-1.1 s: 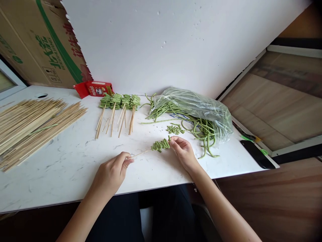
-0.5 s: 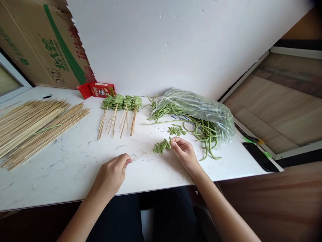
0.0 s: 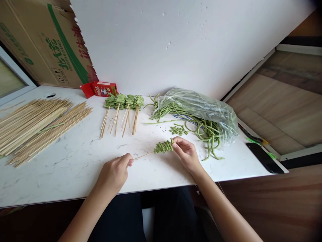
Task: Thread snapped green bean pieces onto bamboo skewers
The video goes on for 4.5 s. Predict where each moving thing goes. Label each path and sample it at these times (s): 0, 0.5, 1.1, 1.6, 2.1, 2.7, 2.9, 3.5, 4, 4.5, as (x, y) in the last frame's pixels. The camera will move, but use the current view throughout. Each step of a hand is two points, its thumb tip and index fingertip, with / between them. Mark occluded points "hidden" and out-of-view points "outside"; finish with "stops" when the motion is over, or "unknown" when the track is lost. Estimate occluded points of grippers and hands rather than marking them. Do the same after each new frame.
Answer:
bamboo skewer with green bean pieces: (155, 151) (154, 150) (153, 151) (146, 142) (144, 140) (144, 141) (144, 141) (145, 142) (151, 147) (150, 148)
short green bean piece: (172, 142) (171, 141) (171, 144) (162, 133) (160, 132) (160, 133) (160, 133) (161, 133) (167, 142) (167, 142)
short green bean piece: hidden hidden hidden (166, 145) hidden hidden hidden (167, 143) (172, 141) (171, 139)
left hand: (122, 164)/(129, 166) (130, 159)/(131, 164) (123, 161)/(131, 164) (125, 155)/(126, 157) (123, 153)/(124, 156) (124, 154)/(125, 156) (124, 154)/(125, 156) (125, 154)/(125, 156) (129, 156)/(129, 159) (129, 156)/(129, 159)
right hand: (173, 144)/(172, 144) (172, 143)/(171, 143) (172, 144)/(170, 145) (169, 143)/(171, 137) (164, 148)/(161, 145) (161, 152)/(159, 151) (163, 151)/(160, 147) (169, 144)/(169, 141) (175, 139)/(172, 136) (173, 140)/(171, 139)

